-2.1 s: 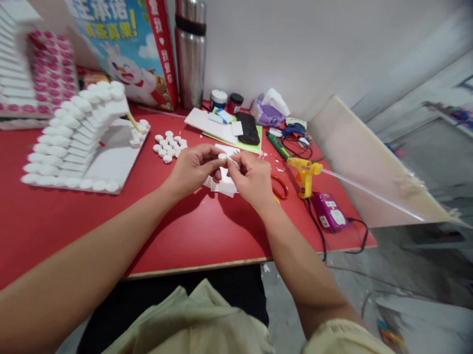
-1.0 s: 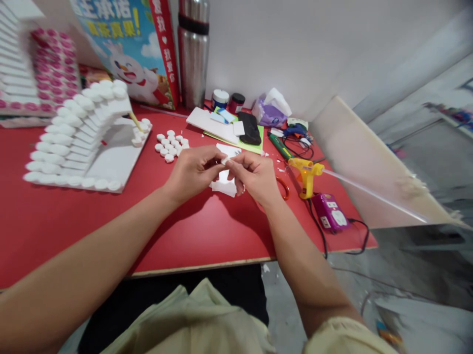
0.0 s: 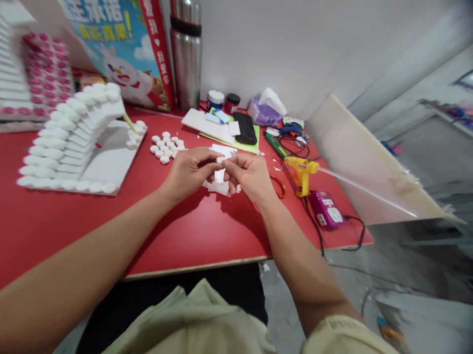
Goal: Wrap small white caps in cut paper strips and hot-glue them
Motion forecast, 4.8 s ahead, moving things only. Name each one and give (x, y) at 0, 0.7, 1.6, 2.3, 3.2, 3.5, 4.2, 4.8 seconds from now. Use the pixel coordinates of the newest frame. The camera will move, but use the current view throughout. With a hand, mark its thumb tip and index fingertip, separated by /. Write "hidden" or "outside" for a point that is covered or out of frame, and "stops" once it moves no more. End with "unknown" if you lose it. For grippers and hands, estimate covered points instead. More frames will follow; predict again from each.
left hand: (224, 164)/(227, 164) (225, 160)/(227, 157) (227, 160)/(226, 156) (224, 158)/(222, 157) (225, 173)/(221, 165) (223, 167)/(219, 165) (221, 170)/(215, 170) (224, 163)/(222, 163)
right hand: (216, 157)/(224, 170) (223, 153)/(225, 159) (221, 155)/(229, 166) (224, 160)/(222, 165) (224, 168)/(222, 176) (220, 164)/(223, 170) (218, 169)/(221, 173) (228, 159)/(229, 161)

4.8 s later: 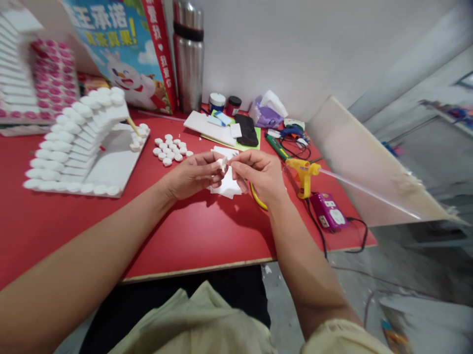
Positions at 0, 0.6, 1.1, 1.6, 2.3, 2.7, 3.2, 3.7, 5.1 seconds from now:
right hand: (231, 162)/(231, 164) (224, 167)/(223, 162) (230, 167)/(233, 170) (241, 146)/(242, 157) (233, 152)/(236, 171) (227, 170)/(233, 169) (236, 147)/(232, 163) (224, 168)/(230, 170) (251, 170)/(255, 183)

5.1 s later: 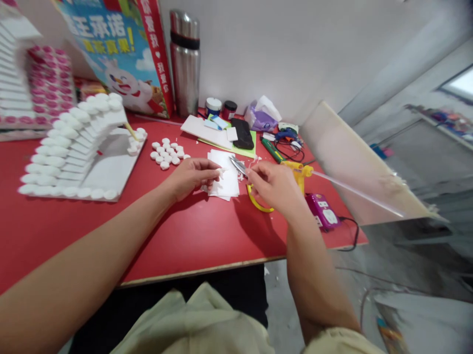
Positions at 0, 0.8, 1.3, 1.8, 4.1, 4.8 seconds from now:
yellow hot glue gun: (299, 172) (291, 173) (310, 167) (262, 184) stops
right hand: (246, 173)/(251, 185) (285, 185)/(288, 187) (293, 177)/(298, 183) (253, 193)/(255, 207) (249, 195)/(255, 216) (251, 195)/(256, 214)

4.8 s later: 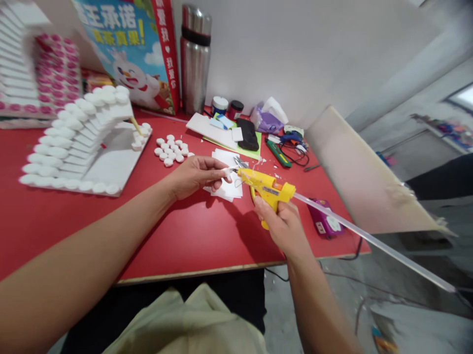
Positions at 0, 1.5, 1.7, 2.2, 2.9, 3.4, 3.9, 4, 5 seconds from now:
yellow hot glue gun: (268, 189) (300, 183) stops
right hand: (256, 197)/(260, 217) (294, 195)/(301, 194) (298, 207)/(299, 202) (238, 166)/(236, 170) (234, 175)/(233, 176) (234, 175)/(229, 178) (232, 175)/(229, 176) (232, 175)/(229, 176) (316, 199)/(310, 201)

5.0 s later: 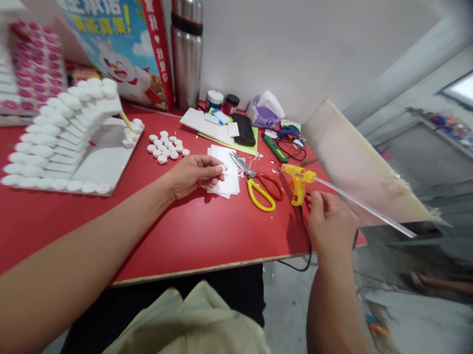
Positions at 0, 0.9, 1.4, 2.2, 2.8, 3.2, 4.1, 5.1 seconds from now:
small white paper-wrapped cap: (223, 169) (223, 170) (224, 170) (223, 168) (223, 168) (222, 167) (220, 162) (218, 160)
yellow hot glue gun: (299, 178) (282, 185) (259, 187) (261, 183) (260, 182) (290, 166) (288, 155) (285, 157)
left hand: (229, 170)/(223, 171) (227, 173)/(223, 171) (228, 174)/(224, 171) (228, 170)/(223, 168) (228, 170)/(223, 168) (228, 169)/(222, 166) (226, 165)/(220, 164) (225, 162)/(218, 162)
right hand: (313, 194)/(308, 196) (266, 192)/(264, 200) (248, 194)/(246, 199) (249, 190)/(246, 196) (248, 189)/(244, 191) (277, 169)/(276, 177) (278, 156)/(280, 165) (291, 178)/(295, 179)

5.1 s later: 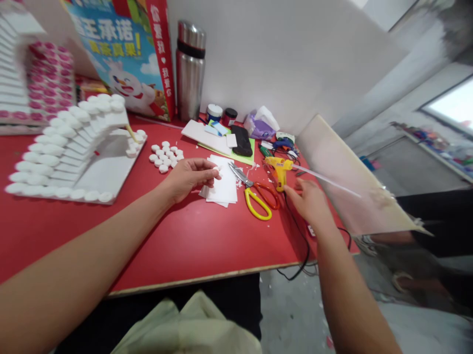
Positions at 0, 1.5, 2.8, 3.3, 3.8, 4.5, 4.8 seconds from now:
right hand: (286, 188)/(290, 189) (224, 175)/(220, 171) (224, 178)/(214, 170) (224, 179)/(214, 172) (225, 181)/(212, 172) (228, 172)/(226, 171) (223, 166)/(220, 177)

